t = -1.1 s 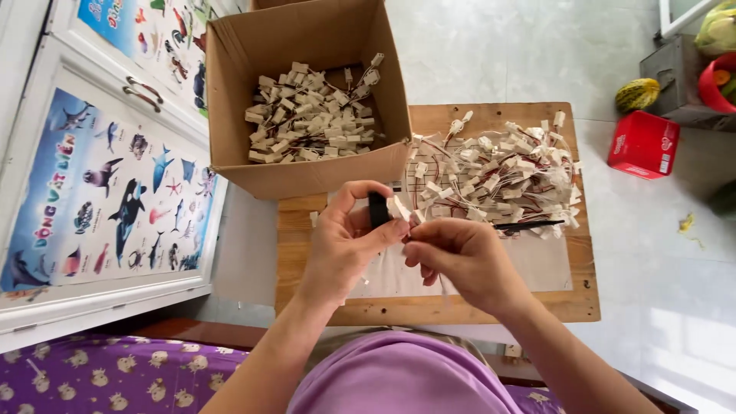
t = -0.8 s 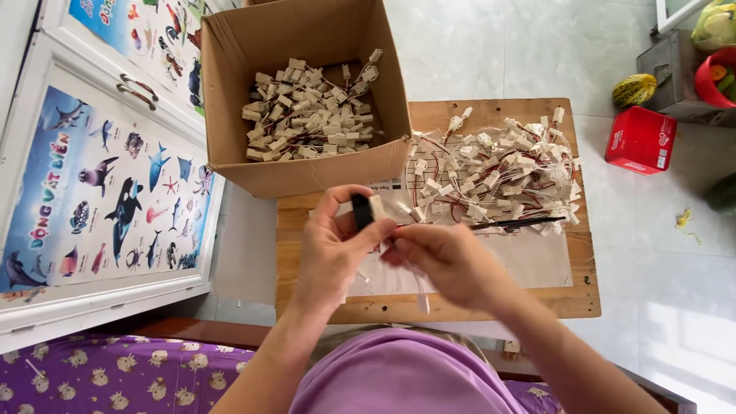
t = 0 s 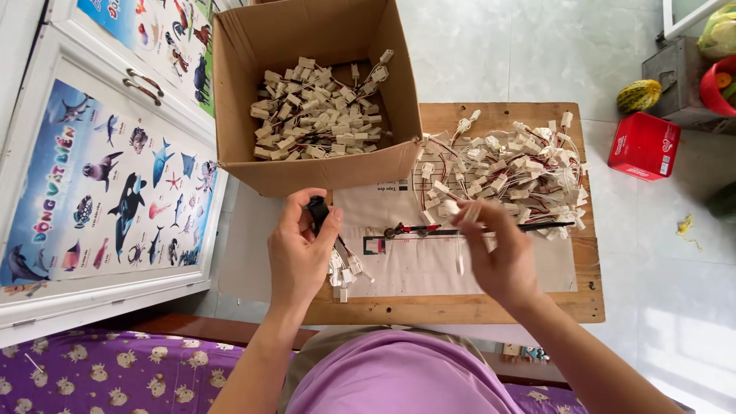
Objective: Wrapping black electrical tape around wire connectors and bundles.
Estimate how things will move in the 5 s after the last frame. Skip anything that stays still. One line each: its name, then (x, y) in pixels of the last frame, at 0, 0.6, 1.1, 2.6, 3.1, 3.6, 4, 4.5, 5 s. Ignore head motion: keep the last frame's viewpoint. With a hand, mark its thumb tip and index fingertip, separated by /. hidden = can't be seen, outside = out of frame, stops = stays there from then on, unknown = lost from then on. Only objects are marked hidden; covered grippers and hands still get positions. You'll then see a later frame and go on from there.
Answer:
black electrical tape roll: (317, 214) (347, 228) (374, 235) (418, 251) (403, 232) (416, 255) (406, 233) (415, 230) (408, 235)
wire harness with white connectors: (462, 224) (413, 226) (410, 231) (421, 232) (413, 257) (429, 234) (405, 261) (408, 250) (410, 240)
left hand: (339, 211)/(322, 197) (365, 227)/(354, 211) (382, 241)/(380, 225) (404, 232)/(358, 193) (354, 211)/(407, 223) (406, 243)/(419, 223) (391, 248)/(395, 221) (405, 262)/(379, 201) (407, 259)/(384, 217)
right hand: (463, 227)/(460, 207) (410, 228)/(408, 224) (422, 231)/(413, 228) (428, 234)/(427, 227) (429, 261)/(426, 255) (430, 258)/(429, 254) (419, 264)/(419, 263) (424, 259)/(424, 261) (423, 249)/(422, 253)

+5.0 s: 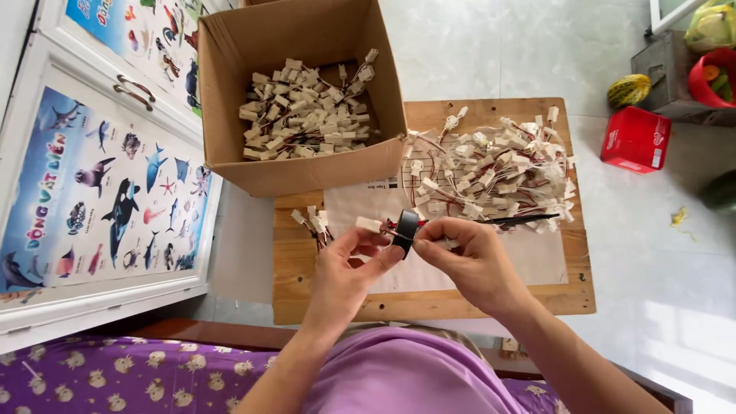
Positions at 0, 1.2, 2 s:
black electrical tape roll: (405, 232) (364, 218) (311, 227)
wire harness with white connectors: (407, 238) (402, 250) (346, 259)
left hand: (404, 256)/(381, 215) (376, 228)/(367, 204) (339, 237)/(313, 219)
right hand: (420, 245)/(420, 250) (407, 256)/(391, 258) (460, 164)/(467, 168)

